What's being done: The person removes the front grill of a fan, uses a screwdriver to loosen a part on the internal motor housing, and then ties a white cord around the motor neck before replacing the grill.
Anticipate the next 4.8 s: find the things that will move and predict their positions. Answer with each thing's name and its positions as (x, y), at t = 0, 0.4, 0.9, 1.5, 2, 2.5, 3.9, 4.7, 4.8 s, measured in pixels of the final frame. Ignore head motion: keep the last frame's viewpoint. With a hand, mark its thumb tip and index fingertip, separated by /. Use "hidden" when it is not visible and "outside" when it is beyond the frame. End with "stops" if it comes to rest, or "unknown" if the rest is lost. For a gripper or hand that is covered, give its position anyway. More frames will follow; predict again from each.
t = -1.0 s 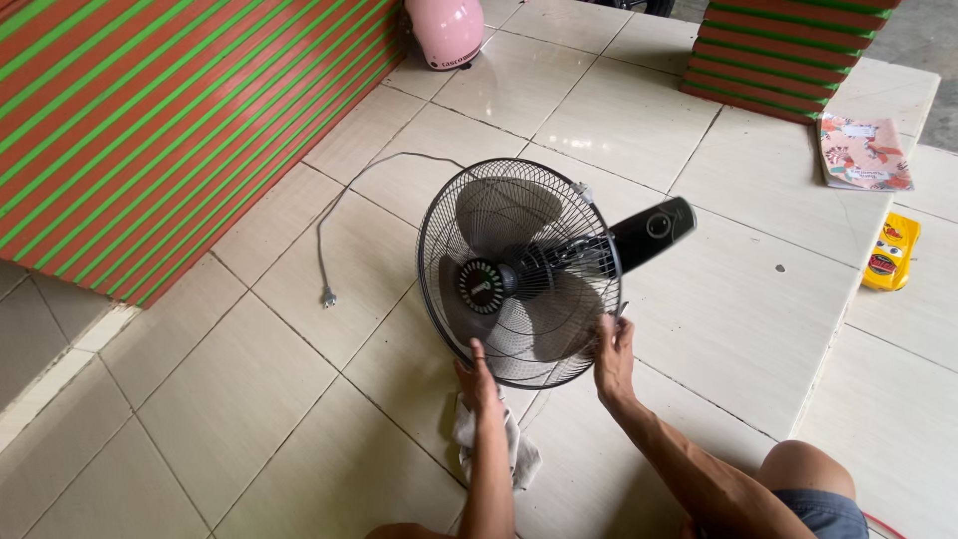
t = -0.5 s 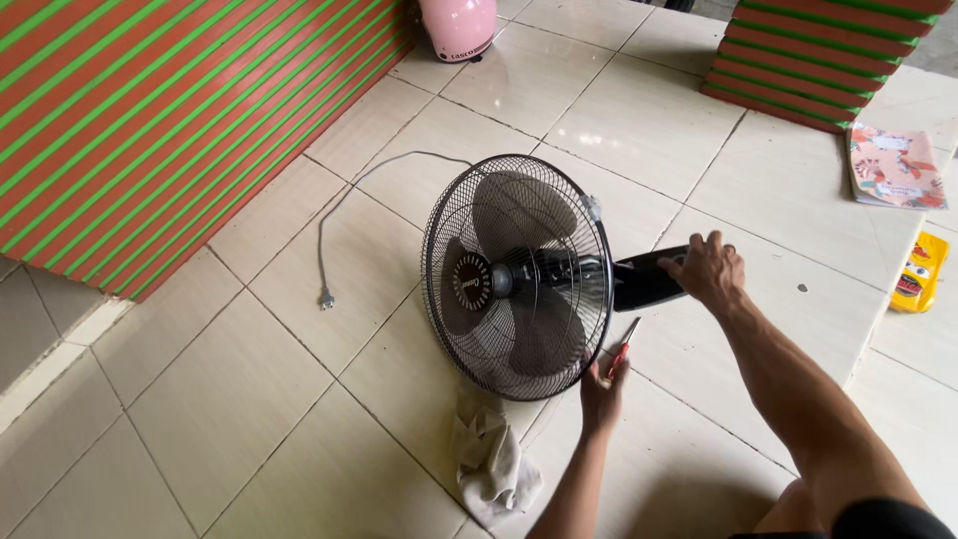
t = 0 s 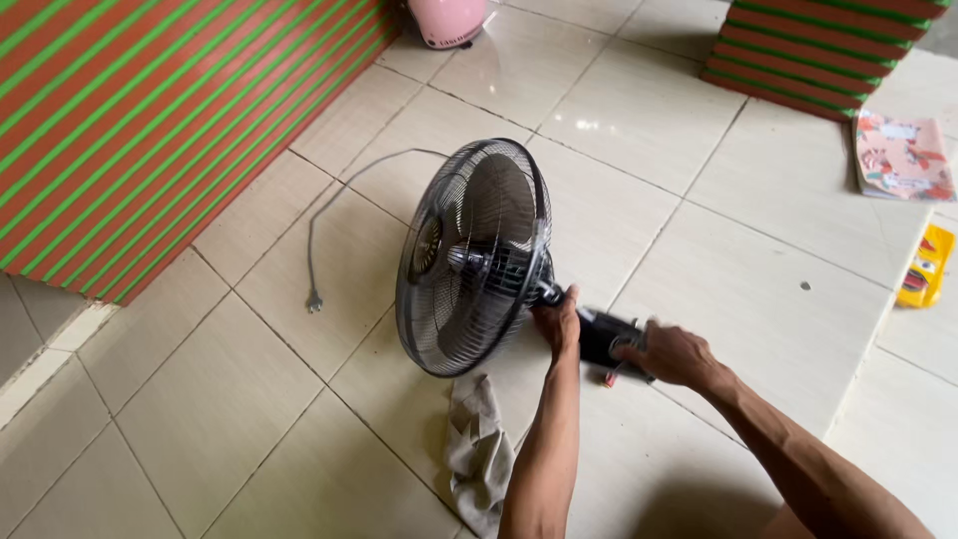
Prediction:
black electric fan: (501, 269) (483, 264) (450, 268) (449, 281) (444, 263) (439, 255) (435, 292) (421, 274) (420, 273)
grey power cord with plug: (349, 180) (350, 178) (618, 277) (641, 181) (746, 205) (664, 374) (637, 339) (415, 359) (417, 373)
left hand: (572, 289)/(546, 290) (532, 321)/(501, 308) (501, 320)/(473, 307) (494, 331)/(472, 331) (484, 317)/(463, 316) (487, 301)/(462, 302) (658, 372)/(625, 319) (460, 351)/(462, 356) (464, 363)/(463, 364)
right hand: (627, 343)/(654, 331) (545, 309)/(535, 278) (651, 324)/(637, 309) (677, 141)/(691, 137) (766, 149)/(762, 124) (595, 354)/(579, 315) (695, 277)/(685, 268) (490, 358)/(478, 352) (502, 355)/(495, 342)

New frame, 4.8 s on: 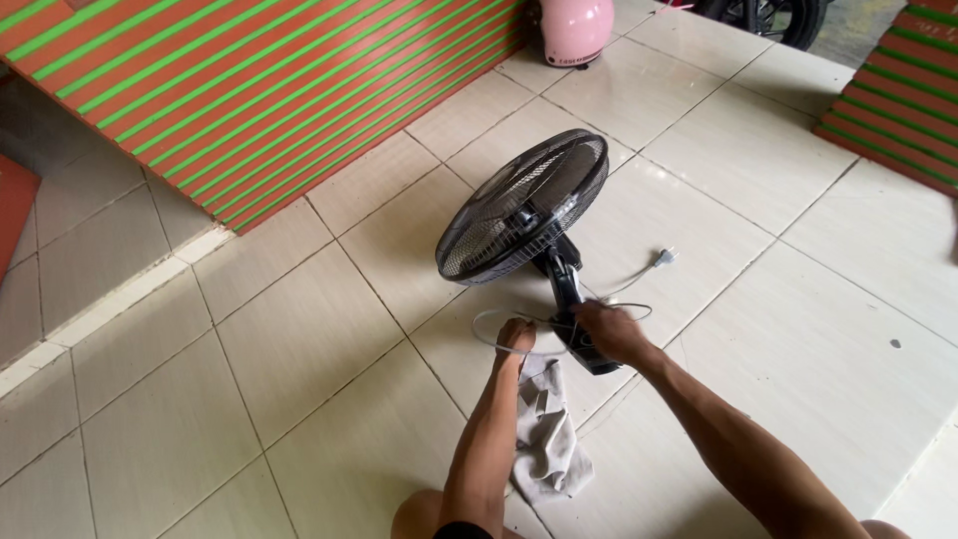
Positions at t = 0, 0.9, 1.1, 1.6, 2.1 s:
black electric fan: (534, 225) (476, 201) (439, 197) (415, 203) (367, 189)
grey power cord with plug: (494, 329) (542, 257) (527, 236) (510, 181) (452, 148)
left hand: (536, 331)/(534, 333) (442, 253)/(407, 231) (474, 276)/(428, 250) (389, 278)/(365, 290) (385, 277)/(350, 289)
right hand: (584, 319)/(578, 309) (597, 233)/(590, 232) (554, 198)/(563, 187) (453, 237)/(485, 216) (426, 206)/(445, 183)

